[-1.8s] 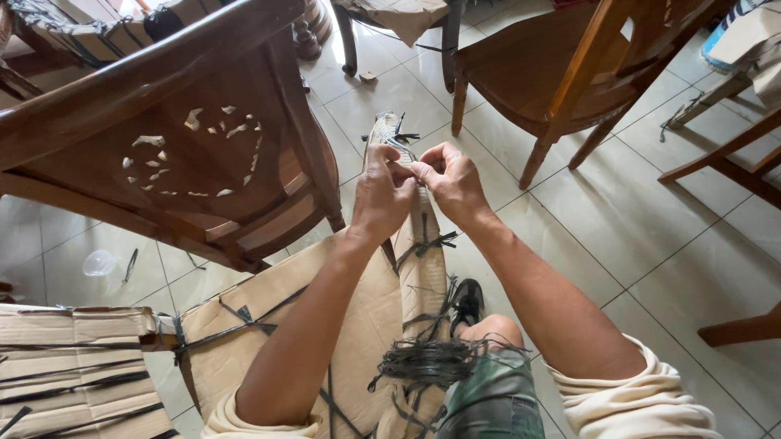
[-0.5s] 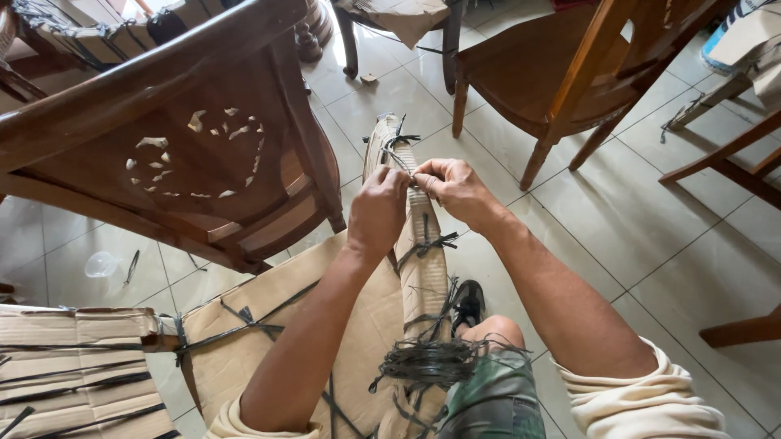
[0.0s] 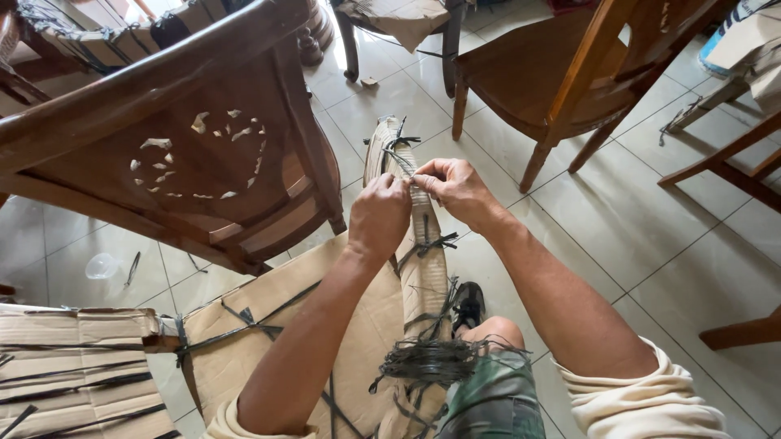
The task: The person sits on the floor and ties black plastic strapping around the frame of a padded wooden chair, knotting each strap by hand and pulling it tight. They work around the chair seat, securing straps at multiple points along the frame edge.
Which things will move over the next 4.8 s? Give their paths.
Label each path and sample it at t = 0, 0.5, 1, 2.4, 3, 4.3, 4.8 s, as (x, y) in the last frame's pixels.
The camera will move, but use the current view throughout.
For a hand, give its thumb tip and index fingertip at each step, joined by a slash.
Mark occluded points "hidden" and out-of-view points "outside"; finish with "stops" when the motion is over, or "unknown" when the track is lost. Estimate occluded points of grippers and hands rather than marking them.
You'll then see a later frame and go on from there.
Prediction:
bundle of black plastic straps: (428, 362) (428, 362) (428, 362) outside outside outside outside
left hand: (407, 190)/(405, 189) (398, 195)/(393, 189) (390, 305)/(398, 281) outside outside/(327, 427) (308, 416)/(316, 416) (312, 405)/(319, 410)
right hand: (416, 177)/(413, 182) (429, 174)/(433, 178) (473, 269)/(470, 230) outside outside/(444, 430) outside outside

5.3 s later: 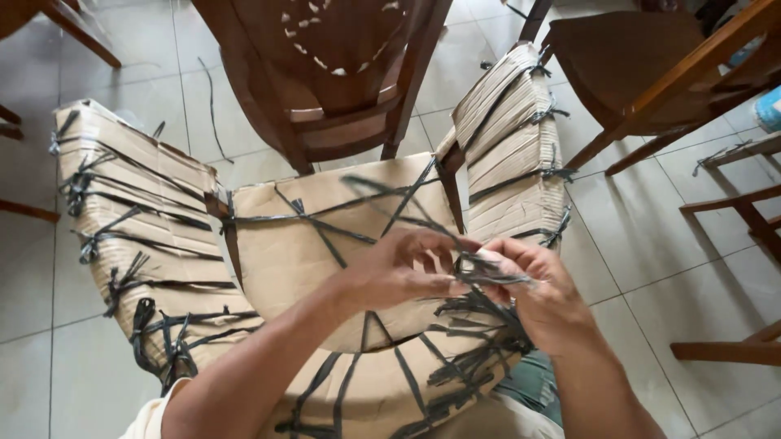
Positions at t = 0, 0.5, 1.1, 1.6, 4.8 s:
black plastic strap: (473, 262) (475, 249) (506, 232) (468, 255) (670, 282)
left hand: (462, 292)/(480, 253) (460, 270)/(462, 257) (440, 264)/(441, 264) (475, 271)/(457, 240) (490, 223)/(471, 244)
right hand: (495, 259)/(478, 267) (491, 251)/(475, 258) (525, 236)/(514, 249) (483, 253)/(471, 261) unknown

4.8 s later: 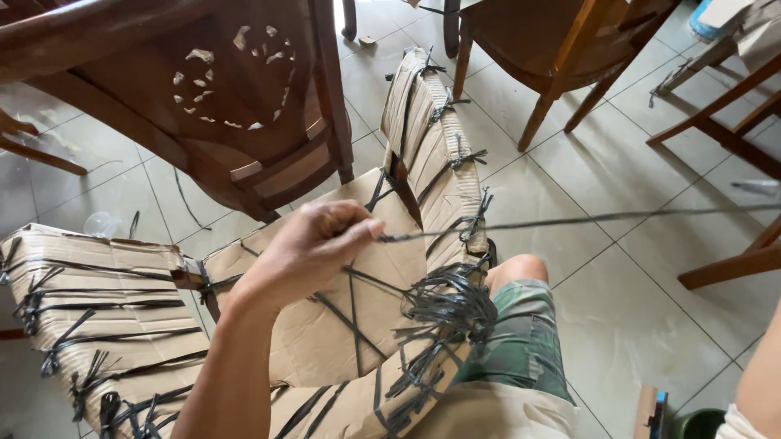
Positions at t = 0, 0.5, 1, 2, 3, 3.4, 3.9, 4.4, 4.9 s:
black plastic strap: (549, 223) (427, 242) (434, 237) (441, 234) (521, 274) (471, 278) (523, 248) (580, 263) (493, 266)
thin black plastic strand: hidden hidden hidden (400, 240) (340, 344) stops
left hand: (375, 222)/(372, 246) (399, 235)/(396, 245) (402, 243)/(406, 250) (377, 204)/(386, 238) (375, 249)/(362, 223) (464, 285)/(443, 294) (407, 247)/(399, 251) (447, 246)/(439, 233) (434, 283)/(428, 295)

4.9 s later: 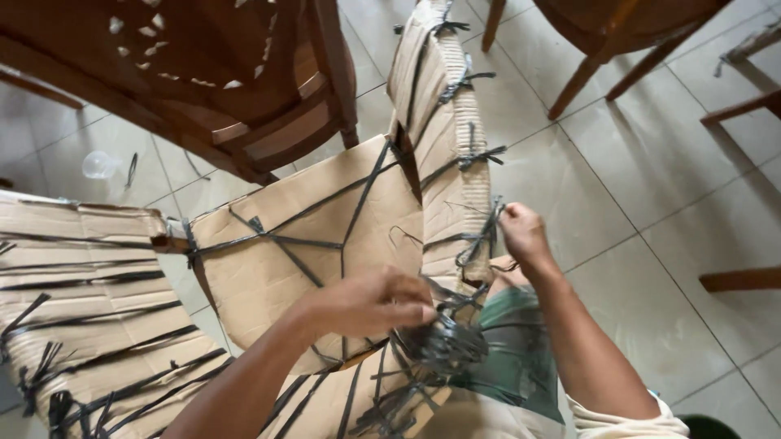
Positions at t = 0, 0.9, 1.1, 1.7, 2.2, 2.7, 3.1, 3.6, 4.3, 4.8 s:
black plastic strap: (503, 262) (419, 217) (409, 207) (490, 216) (512, 210) (483, 191) (466, 179) (451, 179) (449, 175) (467, 170)
left hand: (428, 306)/(422, 314) (404, 201)/(415, 211) (373, 177)/(384, 192) (421, 148)/(431, 159) (468, 165)/(462, 172) (472, 153)/(482, 159) (473, 159)/(479, 152) (429, 189)/(448, 163) (443, 191)/(442, 189) (462, 157)/(468, 154)
right hand: (501, 214)/(496, 215) (471, 220)/(465, 218) (489, 214)/(484, 215) (545, 213)/(547, 215) (586, 200)/(592, 201) (487, 181)/(498, 178) (455, 180)/(462, 168) (447, 176)/(457, 171) (454, 170)/(470, 170) (470, 172)/(486, 169)

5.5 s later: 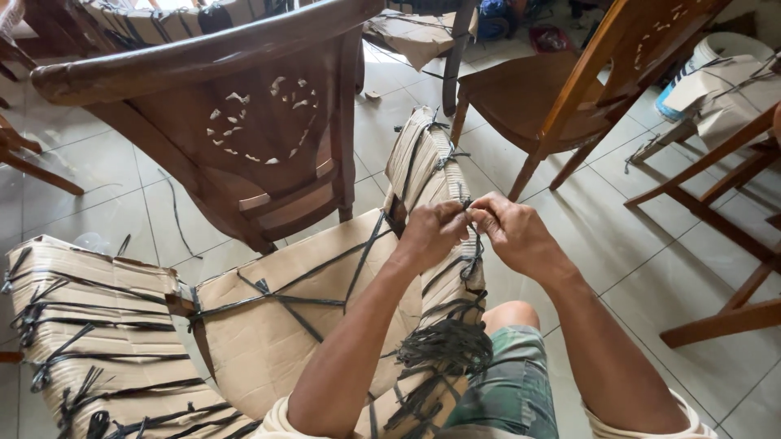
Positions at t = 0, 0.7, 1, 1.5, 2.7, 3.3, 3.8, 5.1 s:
black plastic strap: (470, 219) (451, 220) (458, 222) (467, 221) (504, 231) (479, 223) stops
left hand: (470, 215)/(469, 223) (450, 204)/(450, 212) (456, 206)/(446, 197) (459, 220)/(454, 221) (486, 236)/(484, 229) (479, 223)/(474, 223) (470, 214)/(458, 202) (471, 226)/(470, 200)
right hand: (474, 211)/(475, 206) (457, 229)/(454, 219) (465, 222)/(463, 218) (477, 215)/(477, 212) (532, 223)/(529, 230) (488, 219)/(484, 218) stops

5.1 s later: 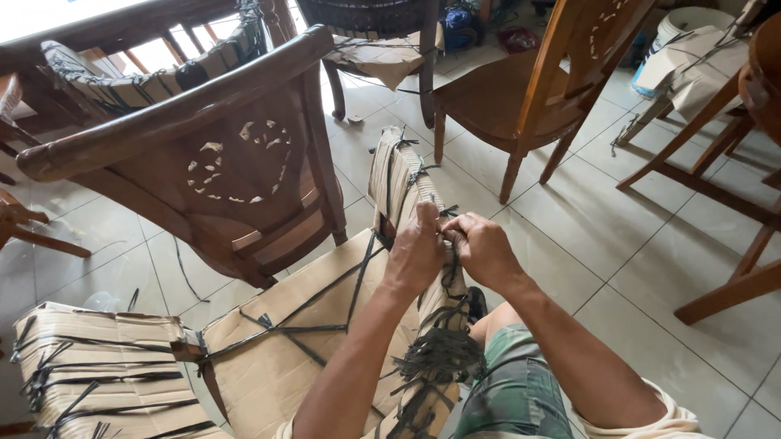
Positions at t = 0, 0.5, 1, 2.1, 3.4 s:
left hand: (438, 237)/(431, 213) (437, 239)/(438, 231) (444, 239)/(440, 240) (372, 245)/(373, 245) (350, 332)/(350, 339)
right hand: (451, 232)/(448, 229) (447, 227)/(443, 234) (446, 228)/(442, 235) (492, 271)/(493, 269) (492, 308)/(492, 305)

